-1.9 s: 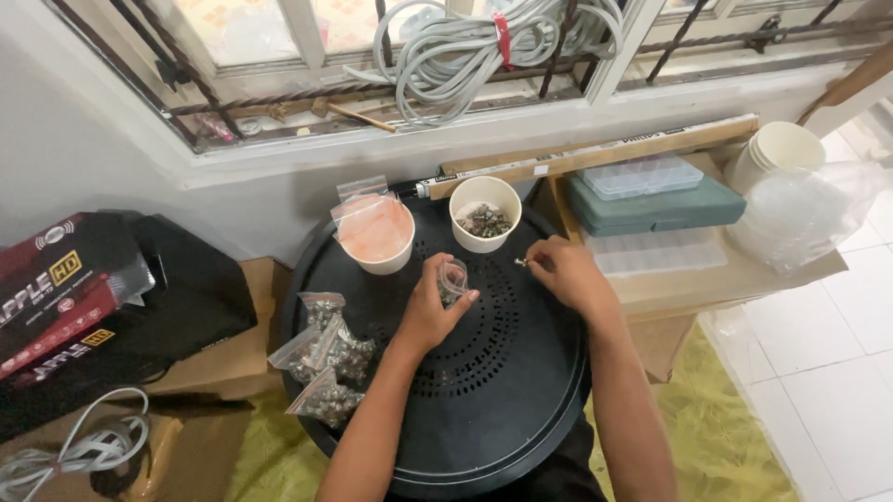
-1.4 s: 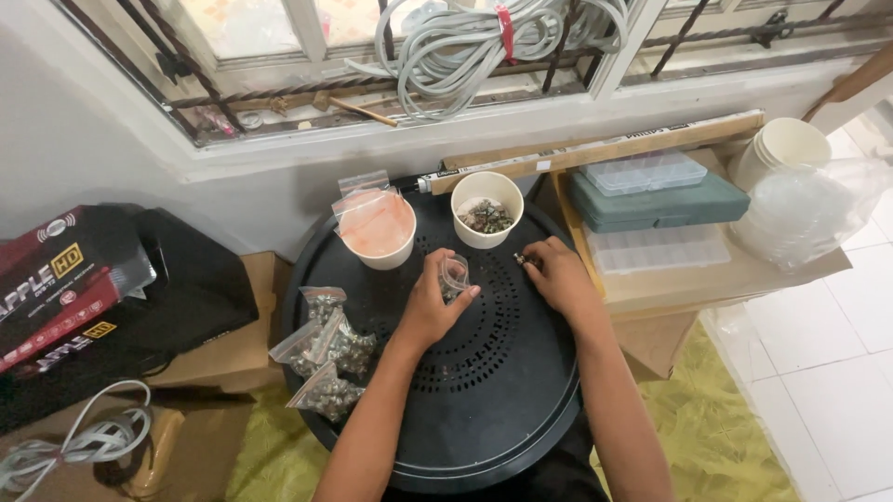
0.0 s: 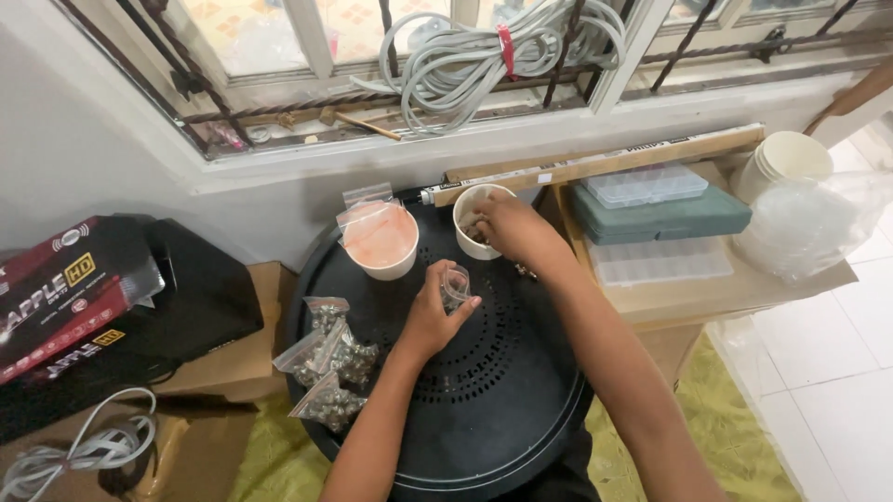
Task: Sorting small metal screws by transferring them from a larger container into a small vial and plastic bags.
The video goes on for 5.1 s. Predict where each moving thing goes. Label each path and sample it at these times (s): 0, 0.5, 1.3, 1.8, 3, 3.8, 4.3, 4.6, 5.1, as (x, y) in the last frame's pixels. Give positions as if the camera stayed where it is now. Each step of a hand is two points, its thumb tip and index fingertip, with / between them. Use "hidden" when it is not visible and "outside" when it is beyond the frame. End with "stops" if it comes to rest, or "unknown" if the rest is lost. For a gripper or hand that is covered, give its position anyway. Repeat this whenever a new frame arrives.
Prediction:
small metal screw: hidden hidden hidden hidden (510, 216) (533, 272) (529, 274) (529, 274) hidden
right hand: (480, 224)/(475, 214) (477, 228)/(478, 223) (476, 229)/(482, 225) (484, 224)/(489, 222) (515, 222)/(516, 215) (522, 277)/(528, 253) (520, 279)/(519, 267) (519, 279)/(520, 262) (514, 237)/(515, 222)

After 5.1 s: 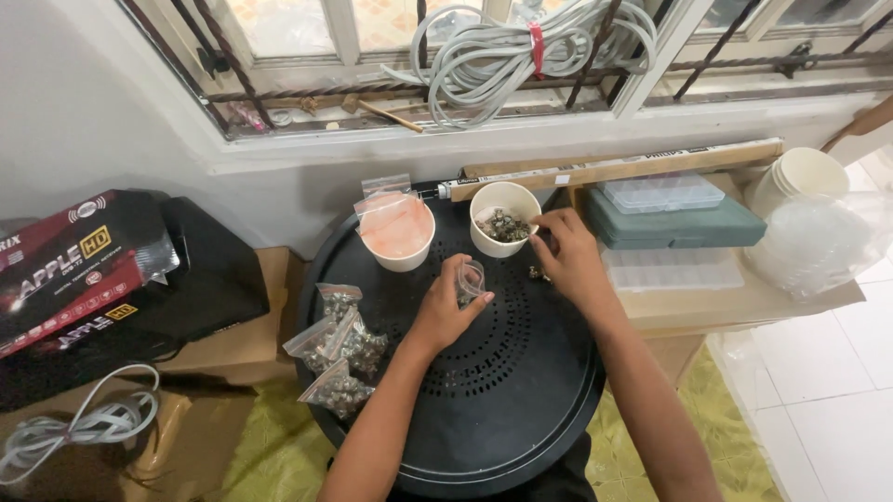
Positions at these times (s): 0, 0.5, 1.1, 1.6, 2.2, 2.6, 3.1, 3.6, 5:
small metal screw: hidden hidden hidden hidden hidden hidden hidden (522, 202) (541, 264)
right hand: (531, 237)/(533, 222) (495, 233)/(495, 229) (487, 230)/(489, 228) (485, 227)/(483, 224) (482, 225)/(483, 221) (483, 226)/(485, 220) (484, 225)/(487, 219) (517, 212)/(517, 203) (549, 262)/(544, 258)

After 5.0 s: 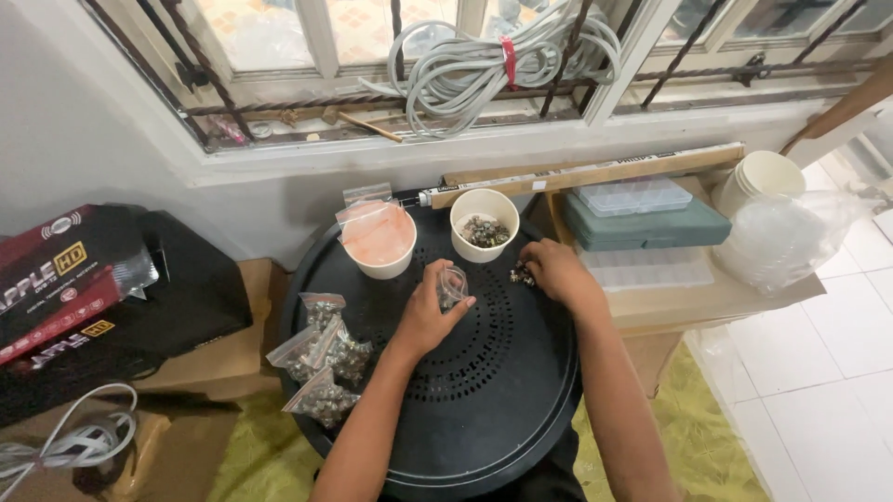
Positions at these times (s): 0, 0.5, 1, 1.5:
right hand: (531, 265)/(526, 261) (509, 279)/(517, 260) (508, 276)/(512, 261) (512, 276)/(509, 269)

